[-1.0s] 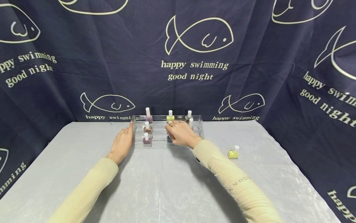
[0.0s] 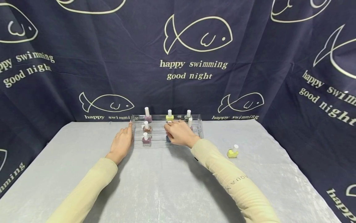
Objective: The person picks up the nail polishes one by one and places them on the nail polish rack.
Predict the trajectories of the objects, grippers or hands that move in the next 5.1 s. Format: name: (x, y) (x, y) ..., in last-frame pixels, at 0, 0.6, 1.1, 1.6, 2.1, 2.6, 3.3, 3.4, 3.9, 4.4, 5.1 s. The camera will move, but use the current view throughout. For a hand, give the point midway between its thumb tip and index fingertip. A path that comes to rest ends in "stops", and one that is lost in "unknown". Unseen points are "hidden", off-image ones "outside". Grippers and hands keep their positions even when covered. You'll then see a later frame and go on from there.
right hand: (171, 132) (171, 130) (175, 129) (183, 133) (191, 135) (202, 140) (216, 142) (219, 143) (228, 144) (234, 148) (237, 150)

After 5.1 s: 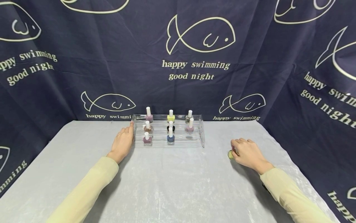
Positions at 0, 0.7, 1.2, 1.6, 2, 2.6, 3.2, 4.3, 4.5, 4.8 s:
yellow nail polish bottle: (231, 153) (230, 152) (226, 148) (221, 145) (216, 140) (206, 137) (197, 135) (190, 137) stops
right hand: (238, 151) (237, 150) (233, 146) (228, 142) (222, 136) (212, 133) (203, 132) (194, 133) stops

